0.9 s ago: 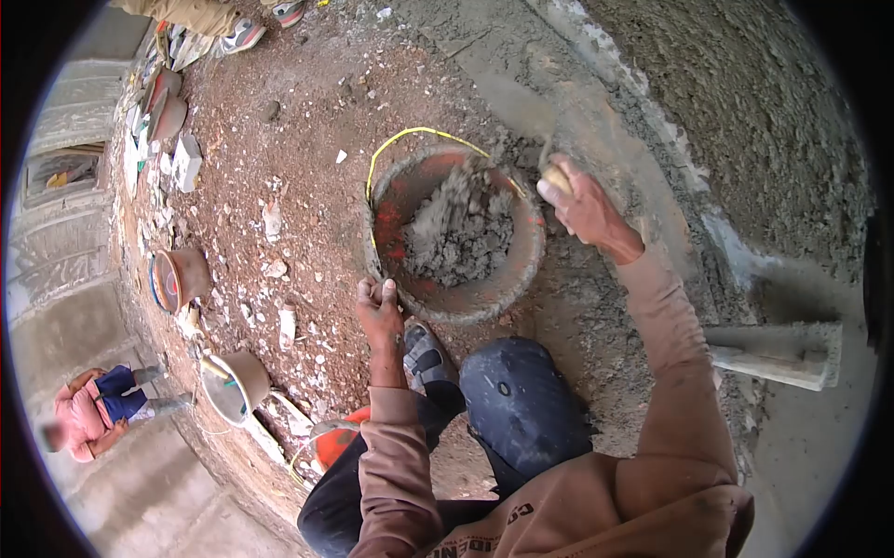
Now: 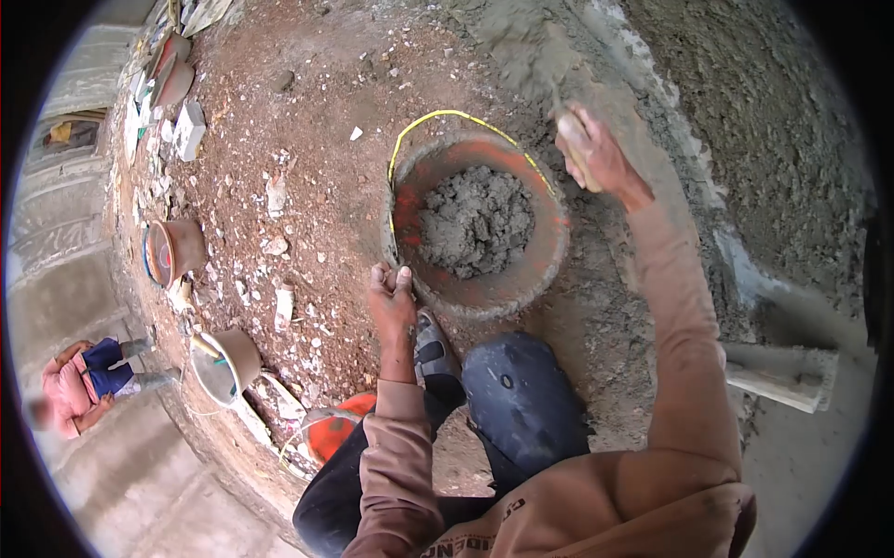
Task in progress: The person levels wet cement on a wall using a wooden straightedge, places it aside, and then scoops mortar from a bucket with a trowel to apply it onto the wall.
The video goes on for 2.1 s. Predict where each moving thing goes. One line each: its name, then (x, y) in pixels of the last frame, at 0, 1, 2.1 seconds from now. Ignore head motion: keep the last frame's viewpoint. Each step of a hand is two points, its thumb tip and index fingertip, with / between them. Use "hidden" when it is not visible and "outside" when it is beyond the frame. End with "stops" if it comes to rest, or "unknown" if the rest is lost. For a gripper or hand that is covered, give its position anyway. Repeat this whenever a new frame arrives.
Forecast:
wooden-handled trowel: (562, 112) (543, 149) (636, 216)
left hand: (406, 271)/(401, 267) (401, 267)/(384, 259) (261, 415)/(219, 370)
right hand: (565, 122)/(556, 115) (539, 132)/(525, 135) (620, 221)/(616, 219)

